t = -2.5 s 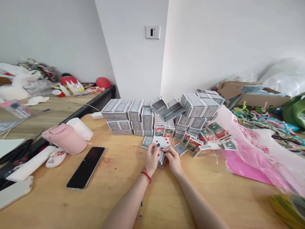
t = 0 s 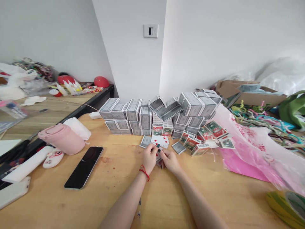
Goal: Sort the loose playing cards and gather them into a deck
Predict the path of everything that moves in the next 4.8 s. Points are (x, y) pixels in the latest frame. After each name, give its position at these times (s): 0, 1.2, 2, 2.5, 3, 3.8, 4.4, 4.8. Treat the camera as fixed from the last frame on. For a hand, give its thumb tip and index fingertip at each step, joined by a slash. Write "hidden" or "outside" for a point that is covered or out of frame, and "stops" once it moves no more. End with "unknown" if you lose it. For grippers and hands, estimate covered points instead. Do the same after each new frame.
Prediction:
folded hearts playing card with grey back: (158, 153) (158, 151) (156, 146) (159, 148) (158, 145) (158, 149) (161, 149) (162, 151)
left hand: (158, 147)/(157, 152) (156, 147)/(156, 148) (150, 142)/(153, 144) (157, 146)/(157, 153) (158, 147)/(157, 142) (153, 145)/(154, 143) (159, 146)/(161, 148) (159, 149)/(164, 152)

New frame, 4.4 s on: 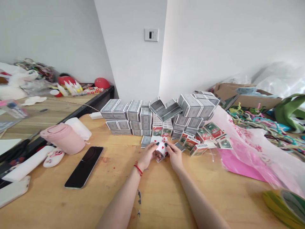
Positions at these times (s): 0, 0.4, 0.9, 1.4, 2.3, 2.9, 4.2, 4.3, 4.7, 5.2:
folded hearts playing card with grey back: (161, 149) (162, 151) (166, 143) (162, 144) (161, 147) (162, 148) (161, 148) (162, 148) (164, 145) (165, 146)
left hand: (159, 146)/(161, 148) (159, 149)/(163, 152) (161, 148)/(159, 149) (161, 152)/(160, 151) (161, 154)/(161, 154) (161, 156)/(161, 156) (161, 155)/(161, 156) (161, 155)/(162, 156) (163, 156)/(166, 151) (161, 148)/(162, 144)
right hand: (167, 147)/(164, 143) (165, 148)/(163, 144) (171, 144)/(171, 143) (169, 145)/(163, 145) (167, 145)/(165, 141) (166, 146)/(167, 143) (164, 147)/(165, 145) (164, 147)/(165, 145) (164, 148)/(166, 145) (163, 150)/(167, 140)

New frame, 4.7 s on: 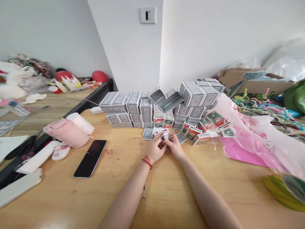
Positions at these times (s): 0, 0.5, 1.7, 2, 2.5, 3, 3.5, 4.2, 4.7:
left hand: (165, 146)/(167, 141) (162, 139)/(163, 135) (166, 141)/(163, 135) (167, 141)/(163, 135) (168, 144)/(164, 135) (165, 144)/(164, 132) (166, 144)/(165, 132) (163, 144)/(165, 133) (163, 144)/(164, 132)
right hand: (165, 139)/(167, 136) (164, 141)/(168, 131) (172, 140)/(170, 128) (172, 136)/(170, 128) (173, 134)/(169, 128) (168, 136)/(165, 133) (167, 137)/(164, 133) (167, 138)/(164, 135) (167, 139)/(163, 139)

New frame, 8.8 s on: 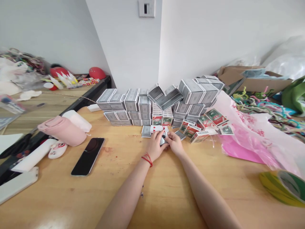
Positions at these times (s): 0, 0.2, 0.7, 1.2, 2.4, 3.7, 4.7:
folded hearts playing card with grey back: (163, 139) (162, 138) (161, 139) (161, 141) (160, 141) (156, 133) hidden
left hand: (167, 144)/(166, 131) (164, 140)/(163, 130) (162, 138)/(160, 135) (162, 137)/(160, 138) (156, 135)/(158, 143) (153, 133)/(153, 143) (153, 135)/(154, 130)
right hand: (165, 137)/(166, 137) (165, 136)/(167, 136) (165, 134)/(163, 141) (166, 134)/(165, 143) (164, 136)/(165, 147) (168, 135)/(167, 137) (170, 135)/(166, 132)

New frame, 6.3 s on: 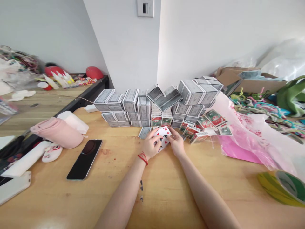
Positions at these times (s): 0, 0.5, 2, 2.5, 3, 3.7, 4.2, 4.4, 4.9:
left hand: (159, 140)/(164, 137) (157, 136)/(156, 133) (155, 136)/(156, 139) (155, 136)/(156, 140) (155, 136)/(155, 141) (155, 136)/(154, 142) (158, 138)/(160, 139) (160, 139)/(160, 140) (158, 138)/(157, 141)
right hand: (167, 136)/(169, 127) (163, 139)/(162, 135) (164, 136)/(164, 135) (164, 136)/(164, 135) (163, 137)/(164, 135) (164, 137)/(164, 135) (165, 137)/(166, 136) stops

